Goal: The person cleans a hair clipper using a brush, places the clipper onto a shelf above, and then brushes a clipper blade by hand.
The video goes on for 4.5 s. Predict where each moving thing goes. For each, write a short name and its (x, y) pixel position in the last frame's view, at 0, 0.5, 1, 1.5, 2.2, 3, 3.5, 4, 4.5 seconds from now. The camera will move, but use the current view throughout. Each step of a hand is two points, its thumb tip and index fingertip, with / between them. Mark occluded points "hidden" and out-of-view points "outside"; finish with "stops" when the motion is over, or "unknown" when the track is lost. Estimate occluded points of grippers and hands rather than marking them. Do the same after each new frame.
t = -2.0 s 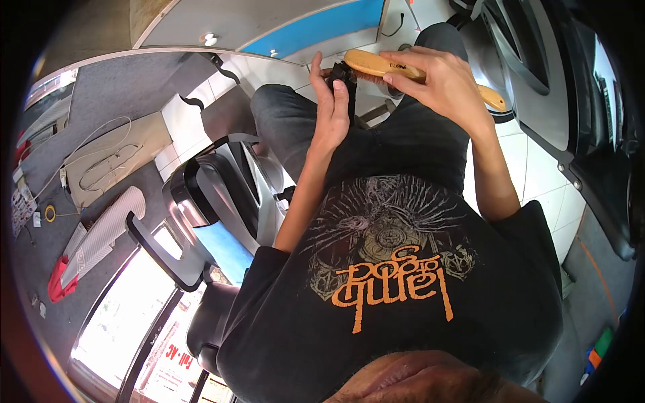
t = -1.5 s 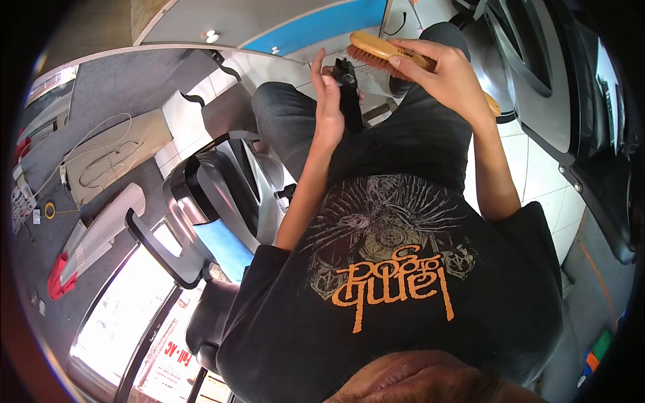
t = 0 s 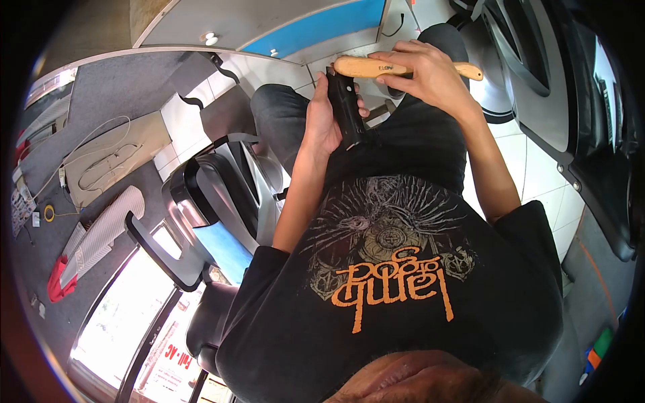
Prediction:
black hair clipper: (346, 106) (343, 106) (338, 105) (339, 107) (344, 102) (358, 98) (345, 100) (340, 108) (338, 109)
wooden brush: (393, 69) (398, 69) (407, 65) (400, 60) (397, 74) (419, 70) (411, 54) (401, 64) (410, 56)
left hand: (318, 74)/(351, 76) (316, 76)/(347, 77) (312, 78)/(342, 78) (313, 77)/(344, 72) (322, 80)/(326, 63) (356, 94)/(341, 61) (302, 70)/(346, 64) (300, 70)/(367, 57) (296, 71)/(361, 57)
right hand: (383, 79)/(375, 55) (387, 77)/(381, 54) (391, 69)/(390, 48) (388, 67)/(387, 48) (387, 74)/(384, 61) (404, 76)/(407, 57) (404, 55)/(406, 49) (393, 67)/(387, 37) (398, 65)/(393, 39)

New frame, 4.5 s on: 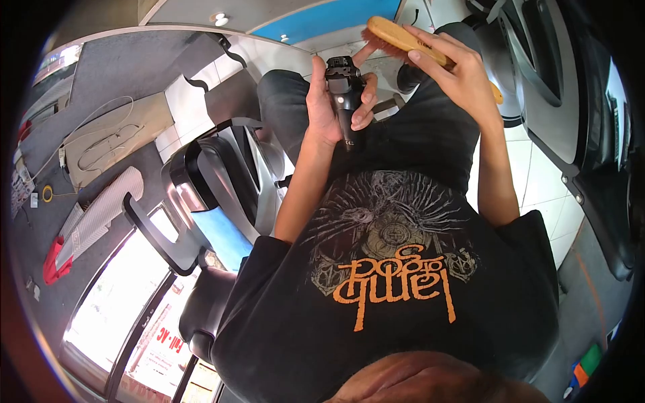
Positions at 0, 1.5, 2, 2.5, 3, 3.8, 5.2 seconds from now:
black hair clipper: (345, 99) (355, 102) (376, 99) (372, 94) (361, 86) (363, 90) (360, 92)
wooden brush: (423, 50) (435, 72) (433, 62) (440, 55) (438, 66) (432, 66) (429, 71)
left hand: (304, 57)/(373, 48) (336, 68)/(359, 44) (405, 121)/(353, 41) (403, 113)/(341, 36) (397, 99)/(327, 34) (387, 101)/(348, 43) (392, 103)/(330, 38)
right hand: (411, 59)/(407, 32) (424, 75)/(422, 54) (421, 68)/(416, 46) (421, 59)/(423, 40) (428, 75)/(422, 46) (425, 81)/(409, 52) (423, 89)/(411, 58)

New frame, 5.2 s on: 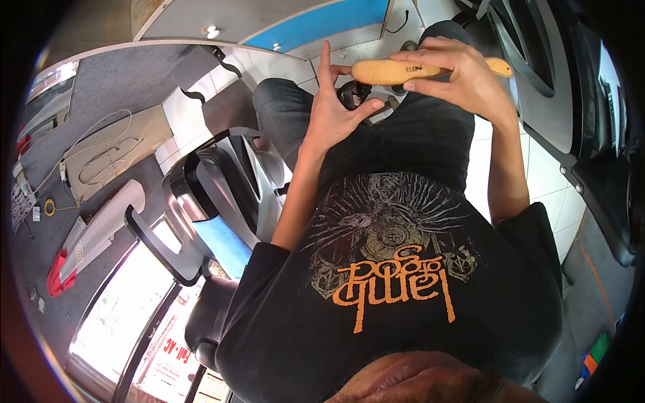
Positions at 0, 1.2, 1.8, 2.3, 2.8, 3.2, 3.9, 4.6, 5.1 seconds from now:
black hair clipper: (352, 96) (343, 88) (334, 84) (337, 88) (340, 83) (332, 83) (341, 101) (329, 107) (332, 121)
wooden brush: (417, 71) (414, 67) (405, 79) (400, 79) (405, 62) (396, 69) (405, 63) (396, 67) (368, 99)
left hand: (384, 105)/(319, 45) (376, 90)/(308, 42) (355, 84)/(302, 51) (359, 86)/(307, 51) (361, 85)/(309, 53) (358, 81)/(309, 57) (298, 69)/(343, 75) (284, 75)/(341, 63) (282, 85)/(338, 62)
right hand: (413, 89)/(399, 59) (407, 74)/(400, 49) (398, 90)/(384, 63) (390, 90)/(377, 66) (395, 69)/(384, 46) (389, 79)/(382, 56) (398, 75)/(389, 46) (388, 84)/(394, 65) (372, 105)/(373, 78)

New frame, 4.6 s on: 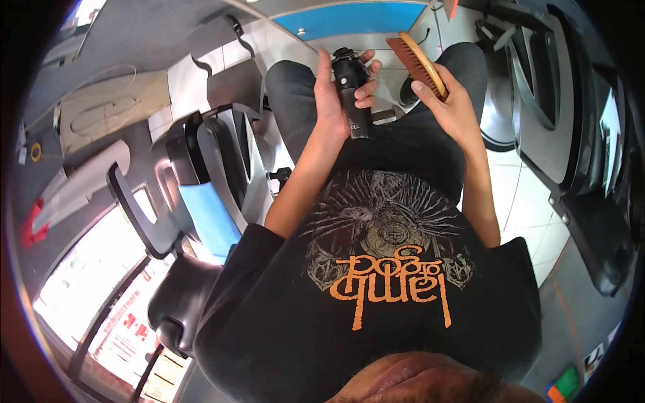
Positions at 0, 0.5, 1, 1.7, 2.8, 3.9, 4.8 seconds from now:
black hair clipper: (352, 92) (354, 105) (348, 97) (348, 93) (365, 93) stops
wooden brush: (423, 70) (395, 91) (411, 69) (408, 69) (414, 73) (417, 65) (418, 58)
left hand: (317, 51)/(372, 54) (316, 57)/(372, 52) (304, 58)/(366, 46) (306, 50)/(378, 38) (337, 51)/(373, 62) (344, 54)/(372, 62) (344, 56)/(363, 55)
right hand: (414, 82)/(420, 68) (398, 96)/(403, 73) (405, 77)/(409, 58) (406, 79)/(411, 58) (415, 82)/(415, 57) (409, 73)/(413, 55) (412, 66)/(416, 47)

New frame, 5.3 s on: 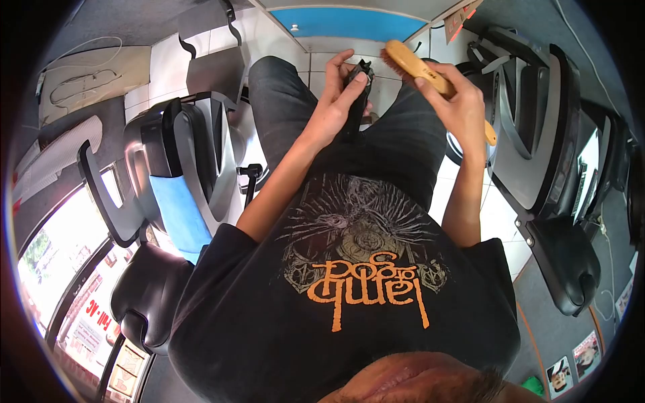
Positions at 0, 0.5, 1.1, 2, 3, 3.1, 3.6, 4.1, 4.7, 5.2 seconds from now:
black hair clipper: (358, 100) (368, 92) (348, 89) (356, 79) (371, 79) (368, 81) (347, 88) (345, 92) (344, 93) (347, 102)
wooden brush: (429, 78) (440, 88) (403, 82) (402, 97) (401, 98) (406, 94) (398, 100) (395, 99) (397, 97) (399, 94)
left hand: (362, 74)/(353, 55) (383, 103)/(360, 52) (299, 57)/(353, 42) (317, 40)/(352, 44) (351, 53)/(380, 66) (352, 52)/(373, 56) (366, 88)/(350, 76) (364, 92)/(346, 83) (361, 93)/(343, 83) (364, 92)/(352, 88)
right hand: (422, 81)/(429, 67) (435, 95)/(440, 80) (378, 86)/(380, 81) (367, 114)/(378, 90) (376, 111)/(373, 103) (380, 100)/(385, 93) (389, 103)/(397, 89) (383, 101)/(394, 87) (382, 100)/(390, 85) (386, 93)/(396, 83)

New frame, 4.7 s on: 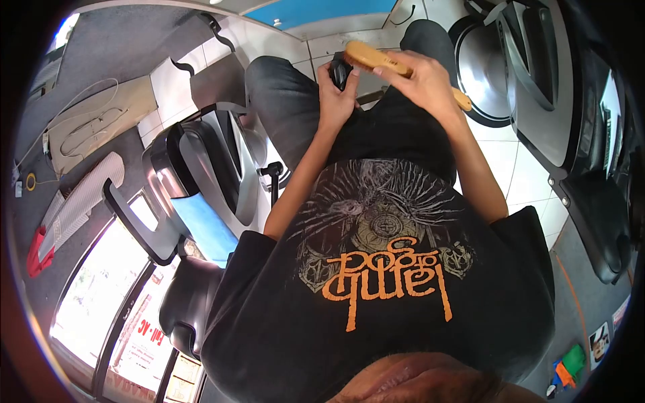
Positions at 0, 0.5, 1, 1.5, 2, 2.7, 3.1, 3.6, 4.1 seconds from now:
black hair clipper: (341, 75) (346, 83) (346, 89) (338, 91) (336, 84) (336, 86) (337, 86) (338, 86) (333, 83)
left hand: (357, 71)/(337, 65) (360, 69)/(348, 68) (352, 65)/(352, 68) (319, 59)/(350, 69) (313, 58)/(346, 66) (316, 58)/(343, 68) (316, 58)/(343, 69) (319, 59)/(345, 69) (305, 58)/(344, 60)
right hand: (378, 74)/(384, 56) (383, 66)/(391, 52) (385, 59)/(392, 47) (372, 76)/(375, 57) (381, 67)/(384, 49) (373, 76)/(372, 55) (373, 74)/(372, 54) (374, 76)/(375, 59) (392, 62)/(398, 52)

